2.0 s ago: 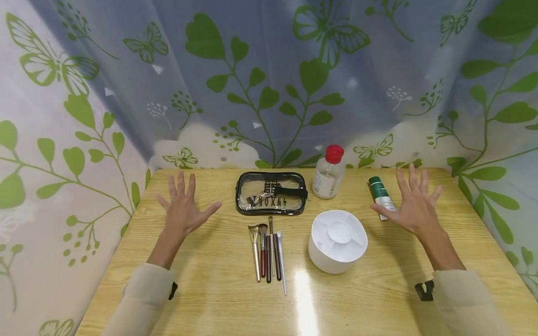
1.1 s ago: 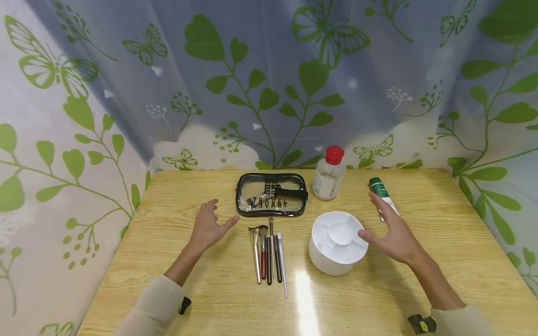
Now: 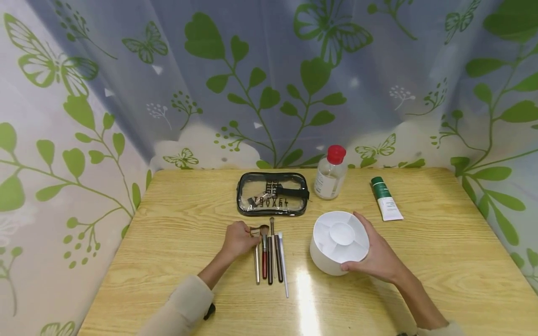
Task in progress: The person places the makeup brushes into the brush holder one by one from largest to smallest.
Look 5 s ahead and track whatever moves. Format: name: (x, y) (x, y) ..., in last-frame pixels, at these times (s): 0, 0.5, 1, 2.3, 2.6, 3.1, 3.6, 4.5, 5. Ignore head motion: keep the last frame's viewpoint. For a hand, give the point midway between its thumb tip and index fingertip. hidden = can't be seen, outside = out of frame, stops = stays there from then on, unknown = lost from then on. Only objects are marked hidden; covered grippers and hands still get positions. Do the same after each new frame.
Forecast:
gold fan makeup brush: (256, 254) (252, 253) (258, 234) (321, 204) (322, 214) (324, 220) stops
left hand: (254, 236) (253, 231) (260, 212) (318, 194) (320, 202) (321, 211) (301, 209) (266, 234) (261, 237)

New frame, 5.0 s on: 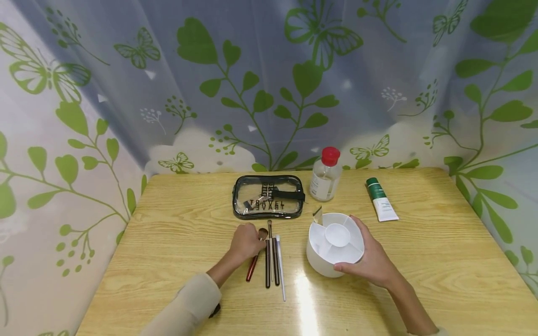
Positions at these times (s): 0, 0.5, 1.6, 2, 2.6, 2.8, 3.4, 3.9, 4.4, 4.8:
red-handled powder brush: (256, 256) (259, 237) (303, 220) (310, 234) (314, 236) stops
black-handled makeup brush: (267, 264) (267, 264) (267, 264) (267, 264) (267, 264) (267, 264) (267, 264) (267, 264) (259, 265) (256, 259)
left hand: (257, 240) (263, 223) (299, 211) (307, 223) (308, 227) (303, 225) (272, 224) (267, 243) (262, 246) (263, 241)

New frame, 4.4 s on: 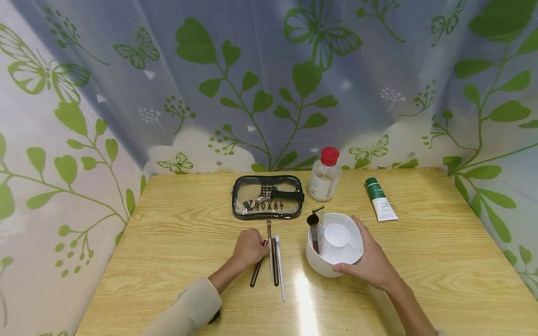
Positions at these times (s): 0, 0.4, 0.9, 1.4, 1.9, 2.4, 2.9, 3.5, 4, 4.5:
black-handled makeup brush: (258, 265) (255, 259) (269, 246) (303, 225) (311, 241) (315, 246) (313, 243) stops
left hand: (261, 246) (263, 241) (273, 226) (295, 207) (305, 225) (309, 233) (310, 234) (277, 224) (271, 240) (272, 246)

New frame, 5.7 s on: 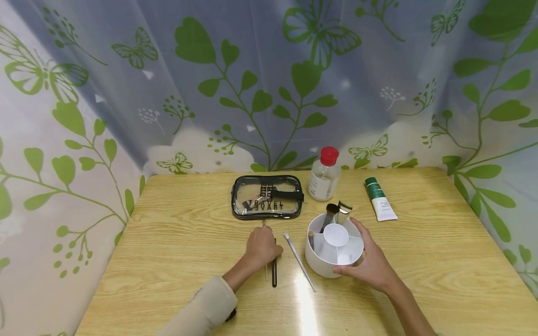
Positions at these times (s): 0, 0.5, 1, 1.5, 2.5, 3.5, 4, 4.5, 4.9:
black-handled makeup brush: (274, 263) (285, 243) (296, 227) (305, 233) (313, 244) stops
left hand: (273, 244) (284, 224) (286, 213) (296, 222) (309, 240) (270, 222) (264, 236) (261, 240) (268, 237)

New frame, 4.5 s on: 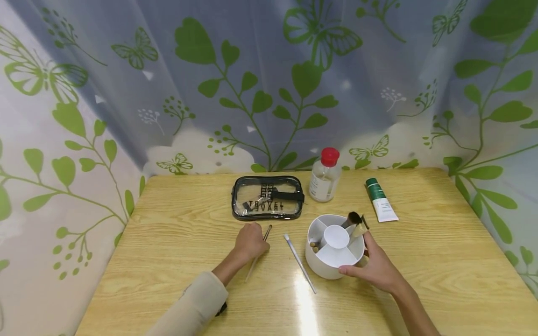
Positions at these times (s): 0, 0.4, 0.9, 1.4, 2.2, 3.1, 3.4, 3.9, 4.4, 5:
thin beige eye brush: (258, 253) (263, 252) (282, 240) (300, 237) (313, 238) (325, 261) stops
left hand: (261, 241) (268, 238) (284, 224) (294, 221) (306, 228) (319, 256) (320, 257) (304, 261) (294, 251) (294, 249)

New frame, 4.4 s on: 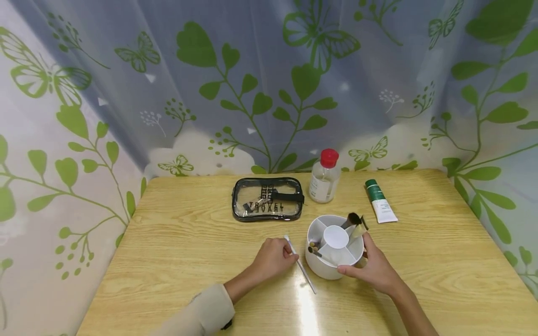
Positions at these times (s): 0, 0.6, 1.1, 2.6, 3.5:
thin white makeup brush: (300, 264) (300, 264) (294, 264) (305, 223) (314, 240)
left hand: (294, 252) (294, 249) (293, 252) (301, 217) (312, 234)

